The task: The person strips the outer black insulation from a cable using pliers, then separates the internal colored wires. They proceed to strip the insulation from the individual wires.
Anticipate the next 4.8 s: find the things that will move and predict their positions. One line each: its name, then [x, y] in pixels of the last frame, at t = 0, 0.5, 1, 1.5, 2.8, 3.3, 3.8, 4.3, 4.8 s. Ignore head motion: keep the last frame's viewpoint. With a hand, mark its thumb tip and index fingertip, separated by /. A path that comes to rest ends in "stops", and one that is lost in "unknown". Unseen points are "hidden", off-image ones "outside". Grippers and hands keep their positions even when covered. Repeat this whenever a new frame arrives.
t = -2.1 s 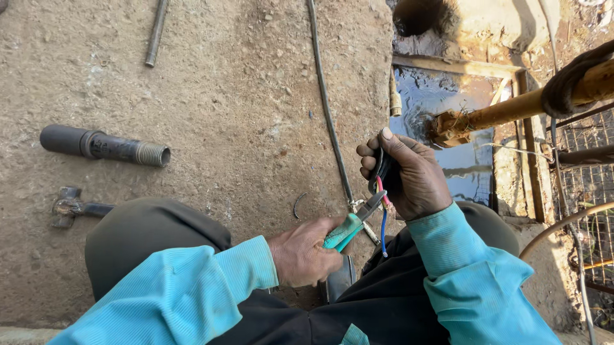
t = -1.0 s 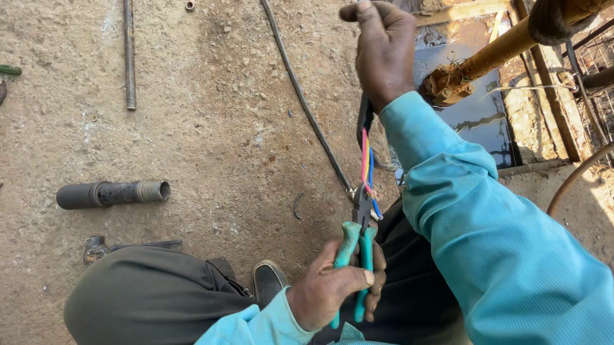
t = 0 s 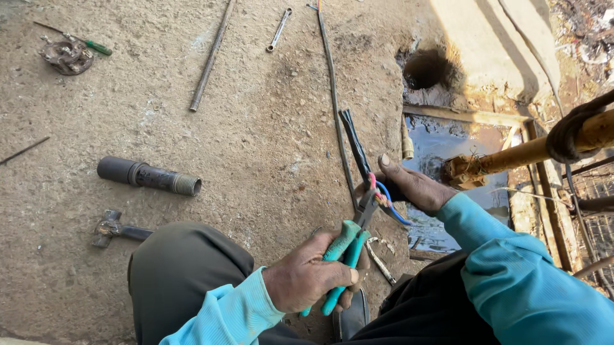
teal-handled cutting pliers: [351, 235] [357, 251] [328, 169] [347, 158] [334, 201] [331, 199] [321, 202] [329, 210] [325, 209]
black cable with colored wires: [376, 184] [386, 194] [388, 190] [368, 206] [384, 186] [385, 185] [380, 196] [382, 187] [375, 195]
strip of black cable sheath: [355, 144] [357, 138] [366, 130] [358, 144] [344, 142] [348, 140] [354, 153] [348, 146] [340, 155]
left hand: [354, 276]/[361, 266] [345, 274]/[338, 256] [336, 195]/[334, 183] [364, 175]/[352, 167] [328, 224]/[325, 189] [338, 211]/[326, 205] [316, 210]/[304, 209] [328, 228]/[329, 206] [323, 224]/[316, 221]
right hand: [386, 158]/[365, 186] [377, 174]/[368, 197] [378, 175]/[373, 198] [357, 203]/[350, 203] [372, 189]/[364, 198] [373, 187]/[361, 188] [370, 200]/[365, 199] [368, 193]/[359, 193] [361, 201]/[359, 207]

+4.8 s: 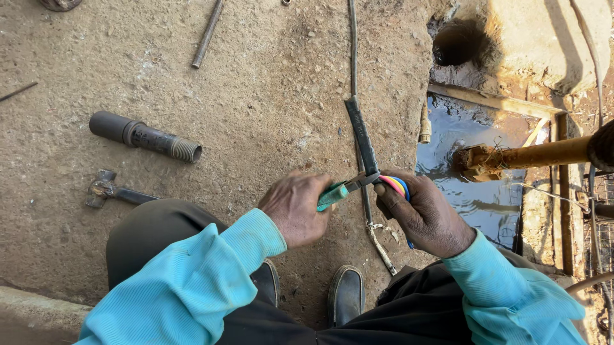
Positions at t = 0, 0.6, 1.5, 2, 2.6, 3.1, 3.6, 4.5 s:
teal-handled cutting pliers: [336, 193] [299, 140] [362, 135] [319, 110] [319, 132] [333, 159] [338, 175] [341, 166]
black cable with colored wires: [393, 184] [405, 172] [385, 173] [354, 159] [389, 163] [388, 169] [402, 174] [419, 181]
strip of black cable sheath: [362, 136] [289, 73] [240, 179] stops
left hand: [332, 208]/[324, 204] [321, 155]/[310, 162] [382, 149]/[368, 143] [346, 127]/[339, 142] [348, 150]/[338, 157] [337, 179]/[325, 147] [347, 192]/[329, 182] [332, 178]/[324, 158]
right hand: [378, 190]/[373, 194] [385, 174]/[371, 165] [390, 151]/[360, 154] [362, 171]/[352, 157] [384, 170]/[381, 155] [383, 177]/[385, 157] [384, 177]/[385, 172] [375, 181]/[373, 178]

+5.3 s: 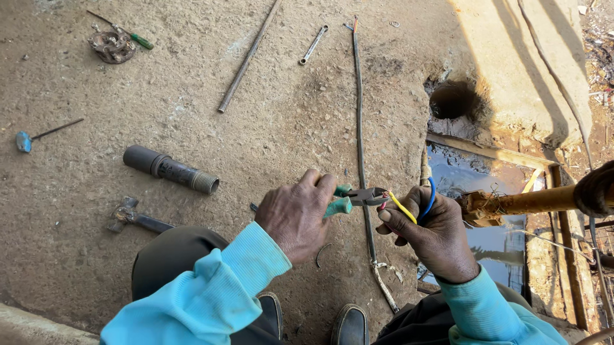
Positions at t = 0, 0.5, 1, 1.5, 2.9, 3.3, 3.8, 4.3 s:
teal-handled cutting pliers: [342, 198] [337, 183] [340, 186] [337, 188] [317, 184] [340, 184] [354, 269] [342, 260]
black cable with colored wires: [414, 217] [410, 222] [404, 225] [397, 225] [381, 225] [400, 241] [434, 257] [424, 260]
left hand: [329, 211]/[324, 192] [322, 183]/[319, 146] [322, 184]/[324, 148] [333, 173]/[308, 160] [321, 179]/[289, 175] [340, 182]/[325, 174] [364, 297]/[346, 301] [353, 278]/[348, 265]
right hand: [387, 213]/[411, 220] [377, 218]/[410, 229] [374, 218]/[391, 228] [369, 220]/[379, 223] [368, 228]/[360, 234] [404, 229]/[390, 261] [436, 239]/[424, 254] [400, 263]/[412, 259]

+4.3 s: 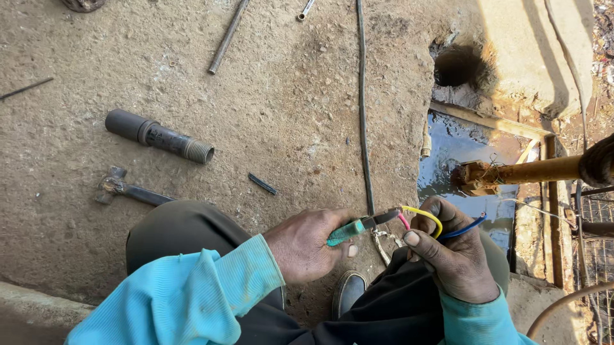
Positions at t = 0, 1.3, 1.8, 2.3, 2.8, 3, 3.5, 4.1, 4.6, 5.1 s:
teal-handled cutting pliers: [350, 230] [346, 191] [331, 185] [349, 250] [347, 255] [350, 254] [352, 252] [346, 236] [335, 227] [362, 254]
black cable with colored wires: [434, 230] [412, 232] [388, 214] [422, 244] [431, 242] [429, 242] [428, 241] [422, 238] stops
left hand: [363, 248]/[356, 235] [332, 183]/[317, 176] [320, 202]/[319, 193] [356, 272]/[338, 269] [360, 280]/[353, 258] [364, 278]/[356, 262] [366, 275]/[355, 262] [358, 248]/[340, 256] [354, 235]/[338, 249] [379, 280]/[364, 277]
right hand: [409, 233]/[421, 228] [373, 227]/[400, 235] [362, 211]/[378, 216] [402, 247]/[414, 244] [403, 248]/[428, 236] [399, 248]/[427, 237] [396, 246]/[423, 237] [390, 242]/[420, 239] [426, 229]/[419, 235] [417, 224]/[410, 221]

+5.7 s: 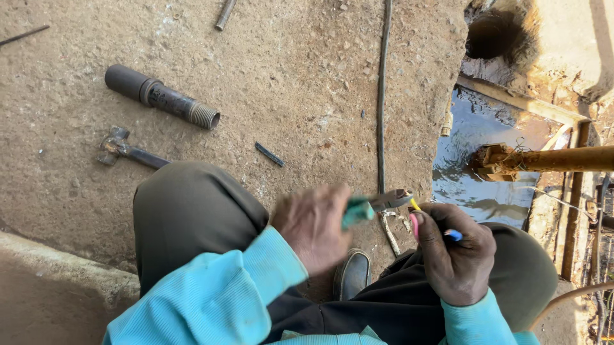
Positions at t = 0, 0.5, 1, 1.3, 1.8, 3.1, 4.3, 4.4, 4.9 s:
teal-handled cutting pliers: [360, 210] [369, 231] [367, 222] [367, 224] [365, 224] [360, 226] [356, 203] [353, 204] [376, 196]
black cable with colored wires: [430, 224] [427, 223] [422, 225] [417, 223] [419, 226] [427, 227] [442, 218] [441, 213] [421, 213]
left hand: [358, 224]/[348, 213] [385, 253]/[368, 249] [390, 239]/[373, 244] [384, 239]/[367, 237] [386, 239]/[371, 240] [380, 243]/[353, 247] [380, 220]/[369, 232] [381, 215]/[369, 221] [362, 217]/[375, 157]
right hand: [420, 214]/[419, 208] [419, 213]/[419, 202] [416, 215]/[415, 202] [413, 216]/[412, 202] [415, 215]/[415, 201] [404, 215]/[409, 204] [417, 205]/[417, 198] [423, 207]/[418, 196] [414, 208]/[394, 198]

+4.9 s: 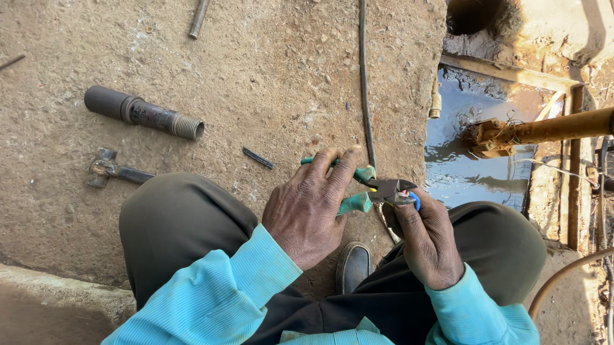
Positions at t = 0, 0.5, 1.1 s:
teal-handled cutting pliers: [359, 189] [348, 210] [350, 212]
left hand: [348, 211]/[353, 150] [362, 230]/[340, 229] [361, 226]/[336, 224]
right hand: [398, 197]/[379, 188] [391, 206]/[401, 179] [403, 202]/[404, 191]

